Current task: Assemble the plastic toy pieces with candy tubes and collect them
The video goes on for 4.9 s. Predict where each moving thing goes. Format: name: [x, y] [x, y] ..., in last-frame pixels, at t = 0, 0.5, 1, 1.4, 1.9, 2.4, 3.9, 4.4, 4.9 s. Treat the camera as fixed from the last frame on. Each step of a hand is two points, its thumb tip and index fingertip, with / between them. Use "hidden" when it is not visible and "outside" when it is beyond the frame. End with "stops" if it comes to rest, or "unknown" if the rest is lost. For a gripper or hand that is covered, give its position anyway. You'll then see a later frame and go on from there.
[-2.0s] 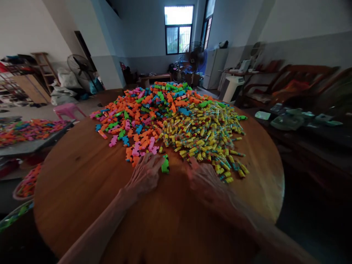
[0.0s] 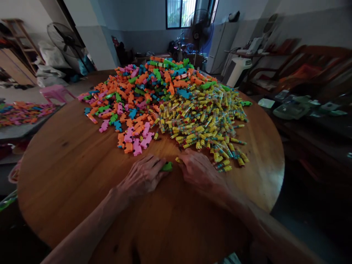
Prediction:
green plastic toy piece: [167, 167] [164, 163] [164, 163] [163, 164] [151, 171] hidden [81, 194] stops
yellow-capped candy tube: [179, 161] [173, 162] [174, 162] [170, 165] [165, 170] [103, 172] [106, 170] stops
pink plastic toy piece: hidden hidden hidden hidden hidden hidden [156, 144] [150, 151] [158, 157]
left hand: [166, 171]/[166, 165] [161, 164]/[164, 166] [164, 166]/[165, 163] [165, 166]/[164, 166] [153, 174]/[153, 174] [112, 169]/[115, 162] [148, 150]/[147, 150] [147, 153]/[145, 154] [151, 159]/[157, 160]
right hand: [182, 164]/[181, 164] [179, 169]/[173, 166] [179, 171]/[175, 171] [179, 178]/[175, 176] [171, 172]/[168, 169] [158, 141]/[154, 140] unknown

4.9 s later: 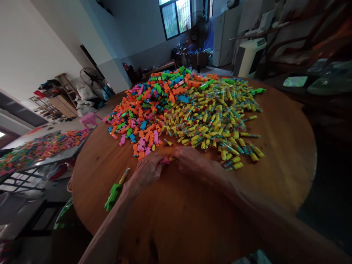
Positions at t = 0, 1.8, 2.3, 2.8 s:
pink plastic toy piece: [164, 161] hidden [117, 187] [117, 187]
pink plastic toy piece: hidden [148, 155] [158, 162] [160, 165]

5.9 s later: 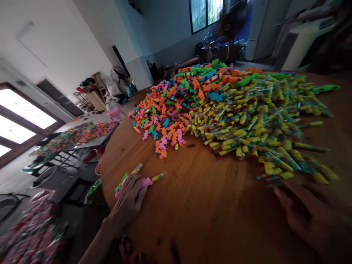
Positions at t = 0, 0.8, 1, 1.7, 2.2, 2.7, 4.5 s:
pink plastic toy piece: [144, 183] [135, 175] stops
yellow-capped candy tube: [158, 177] hidden hidden hidden hidden hidden [140, 184]
orange plastic toy piece: [163, 153] [169, 160] [183, 160] [195, 164] [200, 169] [200, 168] [161, 172]
yellow-capped candy tube: hidden hidden [232, 194] [210, 174] [213, 169] [211, 169] [177, 167]
left hand: [144, 187]/[150, 180] [168, 164]/[166, 162] [182, 164]/[179, 158] [191, 165]/[193, 161] [195, 171]/[196, 169] [194, 169]/[195, 171] [171, 156]/[176, 154]

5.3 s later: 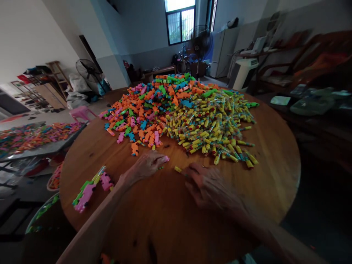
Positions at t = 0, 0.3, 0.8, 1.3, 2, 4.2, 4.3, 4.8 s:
pink plastic toy piece: [163, 160] [163, 162] [162, 163] [163, 163] [166, 164] [137, 175] stops
yellow-capped candy tube: [179, 170] [176, 168] [167, 161] [165, 161] hidden [148, 174] stops
orange plastic toy piece: [135, 149] [135, 149] [135, 149] [135, 149] [135, 149] [133, 152] [133, 152] [150, 160]
yellow-capped candy tube: hidden hidden hidden hidden hidden [193, 166] [194, 166] [181, 162]
left hand: [165, 159]/[164, 164] [164, 162]/[163, 165] [162, 164]/[164, 165] [160, 164]/[164, 166] [162, 164]/[160, 167] [136, 149]/[131, 153] [135, 150]/[131, 153] [148, 163]/[148, 160]
right hand: [188, 182]/[183, 175] [184, 174]/[182, 175] [178, 164]/[173, 164] [179, 168]/[173, 166] [176, 170]/[170, 168] [201, 173]/[192, 169] [202, 173]/[194, 170] [179, 165]/[177, 167]

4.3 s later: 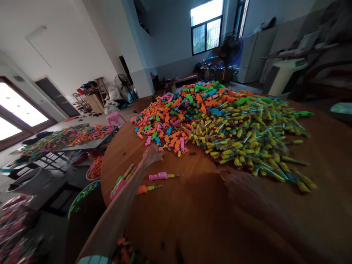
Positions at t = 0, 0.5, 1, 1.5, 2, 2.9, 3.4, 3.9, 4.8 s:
orange plastic toy piece: [160, 155] [177, 164] [181, 164] [186, 165] [186, 165] [169, 173] [149, 175] stops
yellow-capped candy tube: [223, 177] [209, 171] [196, 165] [196, 164] [194, 163] [175, 168] [163, 171] stops
orange plastic toy piece: hidden hidden hidden hidden hidden hidden [176, 149] [175, 146] [185, 168]
yellow-capped candy tube: hidden hidden hidden hidden hidden hidden hidden [202, 164] [202, 173]
left hand: [162, 152]/[158, 155] [175, 167]/[175, 164] unknown
right hand: [234, 187]/[224, 183] [207, 174]/[205, 176] [200, 169]/[196, 169] [200, 170]/[195, 169] [203, 172]/[195, 166] [177, 168]/[182, 171] [183, 164]/[182, 162] [208, 176]/[201, 172] [210, 176]/[205, 176]

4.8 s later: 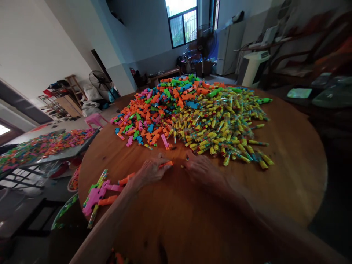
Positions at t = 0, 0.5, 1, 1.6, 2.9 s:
left hand: [170, 164]/[169, 168] [169, 166]/[173, 166] [170, 166]/[172, 168] [172, 166]/[173, 167] [144, 158]/[145, 156]
right hand: [189, 169]/[186, 169] [183, 167]/[178, 165] [185, 167]/[179, 166] [183, 170]/[180, 172] [179, 176]/[173, 174]

